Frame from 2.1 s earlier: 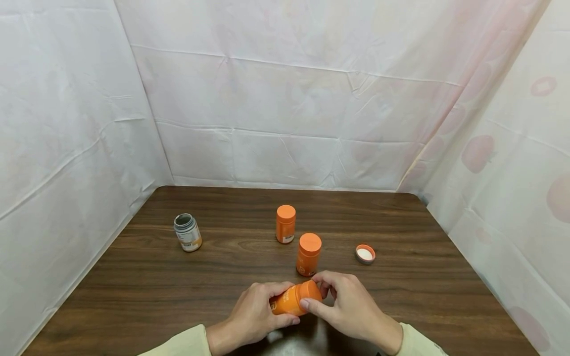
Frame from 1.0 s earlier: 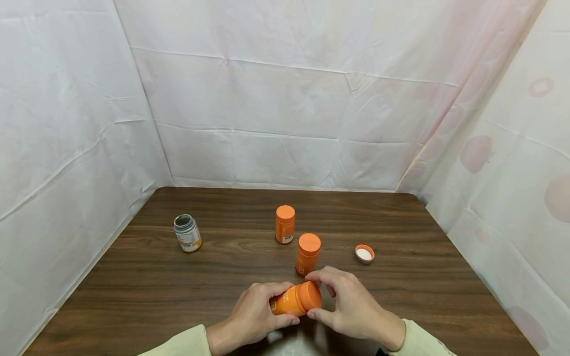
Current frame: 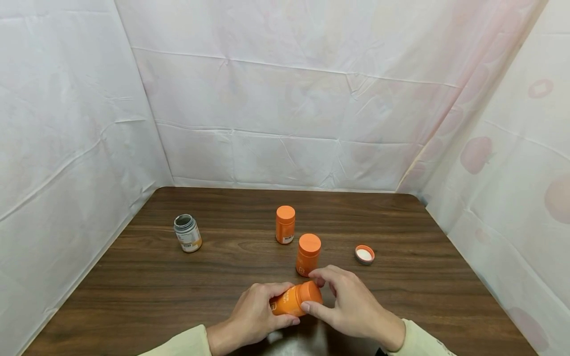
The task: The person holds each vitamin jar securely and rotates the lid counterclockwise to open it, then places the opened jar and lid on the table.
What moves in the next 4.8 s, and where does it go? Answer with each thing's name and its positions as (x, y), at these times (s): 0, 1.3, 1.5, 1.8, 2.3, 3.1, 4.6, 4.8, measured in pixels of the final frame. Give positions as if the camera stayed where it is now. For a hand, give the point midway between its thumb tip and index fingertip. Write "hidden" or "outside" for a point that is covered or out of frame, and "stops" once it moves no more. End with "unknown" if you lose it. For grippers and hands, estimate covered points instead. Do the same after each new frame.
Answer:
orange lid with white liner: (312, 294) (315, 292) (316, 292) (319, 292) (323, 292) (327, 294) (342, 283) (345, 281)
left hand: (298, 308) (297, 307) (296, 306) (295, 304) (294, 302) (293, 303) (287, 298) (287, 297)
right hand: (303, 295) (309, 299) (311, 299) (313, 299) (318, 298) (323, 301) (343, 291) (345, 287)

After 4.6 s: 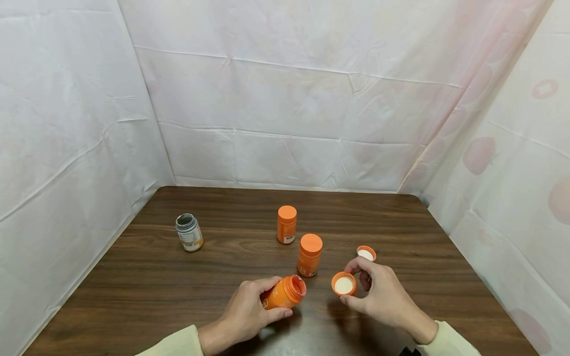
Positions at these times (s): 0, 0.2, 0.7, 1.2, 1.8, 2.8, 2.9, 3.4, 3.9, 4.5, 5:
orange vitamin jar: (283, 295) (282, 292) (280, 289) (278, 288) (278, 288) (277, 287) (277, 287) (277, 286) (273, 282) (268, 274) (262, 267)
orange lid with white liner: (344, 284) (346, 281) (356, 271) (369, 262) (380, 253) (389, 252) stops
left hand: (288, 298) (288, 297) (287, 295) (285, 294) (283, 292) (283, 292) (283, 292) (283, 292) (279, 287) (272, 279) (266, 272)
right hand: (344, 292) (347, 288) (358, 277) (369, 268) (380, 257) (392, 254) (391, 255) (392, 258) (386, 248) (369, 247) (356, 261)

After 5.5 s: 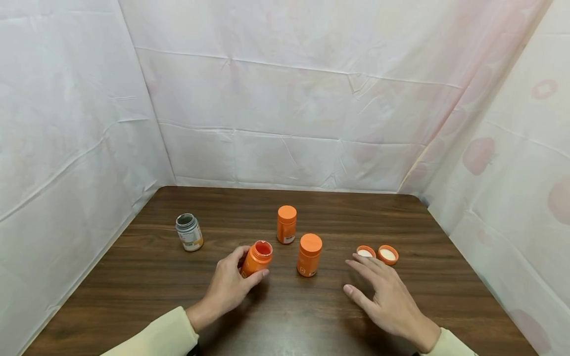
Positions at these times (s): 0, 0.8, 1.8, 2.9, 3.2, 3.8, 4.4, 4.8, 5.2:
orange vitamin jar: (256, 259) (247, 246) (233, 232) (223, 229) stops
left hand: (259, 264) (248, 249) (233, 234) (220, 230) (218, 226) (223, 212) (243, 217) (256, 230) (268, 242)
right hand: (345, 277) (333, 298) (325, 315) (325, 317) (325, 317) (327, 316) (330, 313) stops

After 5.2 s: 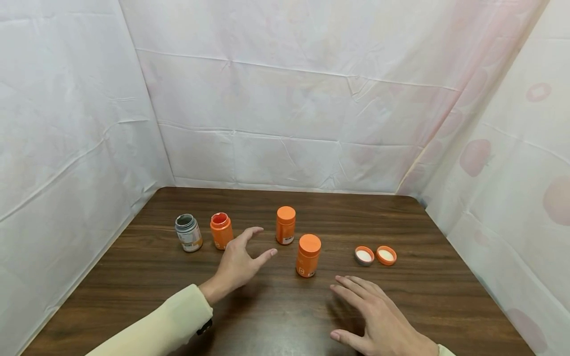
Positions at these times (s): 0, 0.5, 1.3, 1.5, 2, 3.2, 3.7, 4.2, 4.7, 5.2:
orange vitamin jar with orange lid: (308, 255) (308, 255) (308, 255) (308, 255) (308, 256) (299, 258) (298, 264) (297, 271) (295, 278) (295, 283)
left hand: (268, 242) (283, 253) (300, 254) (302, 253) (308, 254) (301, 255) (300, 263) (300, 271) (298, 280) (299, 288)
right hand: (331, 313) (331, 314) (335, 310) (334, 309) (334, 310) (334, 308) (333, 305) (333, 303) (329, 299) (325, 296)

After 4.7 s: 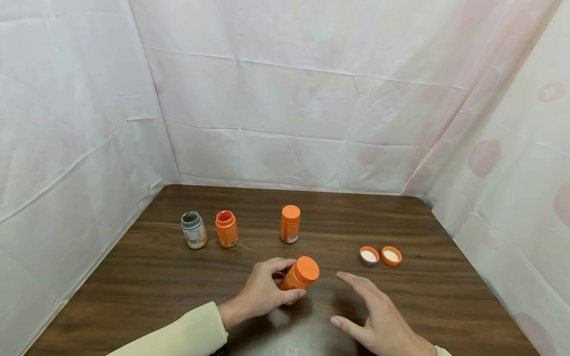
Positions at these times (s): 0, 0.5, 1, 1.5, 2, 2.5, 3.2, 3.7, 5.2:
orange vitamin jar with orange lid: (299, 277) (299, 283) (301, 290) (305, 296) (309, 301) stops
left hand: (303, 279) (304, 287) (306, 294) (310, 302) (314, 307) stops
right hand: (334, 299) (329, 296) (325, 295) (321, 295) (319, 298) (318, 302) stops

